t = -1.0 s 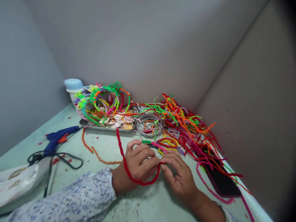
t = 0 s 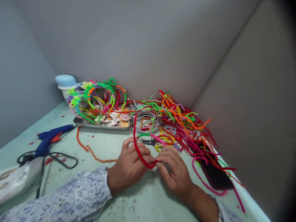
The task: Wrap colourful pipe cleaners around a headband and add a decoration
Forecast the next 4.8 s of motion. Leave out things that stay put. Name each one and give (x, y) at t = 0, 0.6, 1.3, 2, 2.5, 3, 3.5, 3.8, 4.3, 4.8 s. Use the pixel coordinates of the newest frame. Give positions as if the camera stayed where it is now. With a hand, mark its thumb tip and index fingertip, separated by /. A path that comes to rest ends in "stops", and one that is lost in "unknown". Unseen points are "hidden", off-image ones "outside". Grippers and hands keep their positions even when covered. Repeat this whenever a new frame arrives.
red pipe cleaner: (138, 151) (145, 144) (149, 144) (146, 142) (146, 142) (149, 142) (151, 142) (152, 142) (147, 142) (143, 140)
right hand: (160, 164)/(156, 162) (160, 163)/(155, 161) (159, 163)/(154, 161) (156, 161)/(153, 156) (156, 161)/(153, 161) (157, 158)/(155, 157) stops

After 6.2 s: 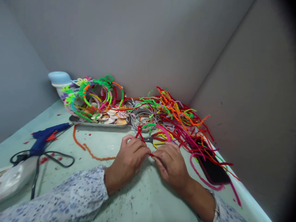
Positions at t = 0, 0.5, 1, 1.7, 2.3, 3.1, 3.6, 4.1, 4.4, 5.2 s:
metal headband partly wrapped in green, pink and red: (156, 128) (163, 127) (150, 150) (155, 129) (165, 125) (156, 132) (161, 131) stops
red pipe cleaner: (141, 136) (154, 131) (140, 138) (142, 135) (131, 137) (135, 136) (136, 136) stops
left hand: (147, 152)/(151, 155) (145, 148)/(145, 148) (150, 153)/(151, 151) (148, 153)/(148, 150) (136, 131)/(134, 135) (153, 149)/(154, 153) (153, 150)/(152, 156) (152, 150)/(150, 155) (151, 145)/(149, 151) (154, 149)/(150, 155)
right hand: (157, 157)/(153, 156) (163, 152)/(161, 150) (156, 160)/(153, 159) (159, 156)/(157, 156) (167, 146)/(165, 144) (158, 153)/(156, 152) (157, 154)/(154, 154) (157, 154)/(153, 154) (155, 155)/(154, 149) (157, 152)/(155, 153)

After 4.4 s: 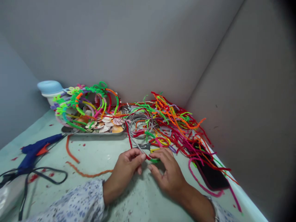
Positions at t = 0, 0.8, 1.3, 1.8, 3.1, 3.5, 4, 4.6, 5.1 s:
metal headband partly wrapped in green, pink and red: (155, 139) (157, 139) (155, 139) (158, 138) (149, 144) stops
red pipe cleaner: (131, 146) (133, 146) (130, 147) (133, 148) (106, 181) (107, 175) (111, 159) (119, 150) (124, 145)
orange pipe cleaner: (88, 176) (88, 177) (84, 180) (84, 184) stops
left hand: (147, 155)/(145, 160) (150, 159)/(146, 165) (148, 158)/(147, 164) (146, 162)/(147, 159) (141, 165)/(149, 161) (143, 167)/(149, 164) (146, 166)/(147, 168) (147, 163)/(143, 173) (147, 162)/(143, 174)
right hand: (151, 165)/(150, 159) (153, 162)/(151, 163) (153, 162)/(148, 158) (157, 160)/(153, 158) (156, 167)/(150, 163) (156, 168)/(150, 165) (155, 168)/(150, 165) (152, 169)/(149, 167) (152, 169)/(148, 168)

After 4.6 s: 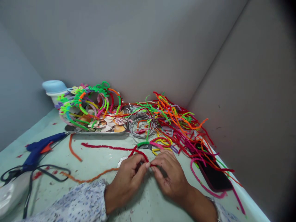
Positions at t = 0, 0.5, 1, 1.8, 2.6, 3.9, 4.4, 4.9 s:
metal headband partly wrapped in green, pink and red: (151, 144) (151, 143) (150, 143) (151, 143) (149, 144) (154, 136) stops
red pipe cleaner: (121, 149) (126, 145) (123, 149) (131, 142) (132, 140) (138, 138) stops
left hand: (149, 163)/(146, 173) (150, 161)/(145, 173) (150, 161)/(146, 171) (148, 164)/(148, 162) (146, 164)/(154, 161) (147, 162)/(151, 163) (147, 161)/(151, 164) (147, 161)/(150, 165)

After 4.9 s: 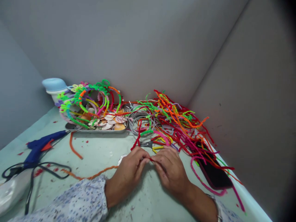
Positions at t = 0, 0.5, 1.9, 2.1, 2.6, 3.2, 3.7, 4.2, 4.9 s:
metal headband partly wrapped in green, pink and red: (154, 133) (153, 138) (159, 137) (160, 137) (161, 136) (158, 137) (153, 141) stops
red pipe cleaner: (139, 137) (138, 139) (144, 154) (148, 162) (154, 163) (147, 169) (148, 186) (147, 187) (130, 148)
left hand: (148, 159)/(150, 163) (147, 159)/(149, 164) (151, 161)/(148, 161) (152, 169)/(155, 168) (148, 170)/(159, 174) (147, 156)/(149, 151) (147, 161)/(153, 156) (149, 164)/(153, 159) (148, 163)/(152, 164)
right hand: (157, 162)/(152, 161) (156, 163)/(151, 161) (164, 154)/(162, 152) (166, 154)/(163, 152) (167, 152)/(165, 151) (167, 152)/(165, 150) (160, 161)/(158, 160) (158, 163)/(155, 161) (157, 163)/(153, 162)

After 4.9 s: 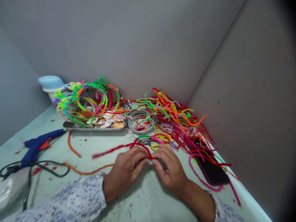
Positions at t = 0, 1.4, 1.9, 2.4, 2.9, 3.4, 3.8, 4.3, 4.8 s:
metal headband partly wrapped in green, pink and red: (150, 138) (151, 137) (151, 136) (151, 137) (151, 135) (150, 136) (150, 135) (152, 131) (152, 131)
red pipe cleaner: (128, 146) (137, 137) (137, 135) (137, 138) (140, 134) (139, 136) stops
left hand: (147, 160)/(150, 161) (147, 156)/(147, 162) (147, 155)/(147, 160) (147, 155)/(146, 163) (146, 158)/(149, 152) (145, 158)/(152, 155) (145, 156)/(151, 154) (145, 156)/(150, 156) (146, 155)/(148, 159)

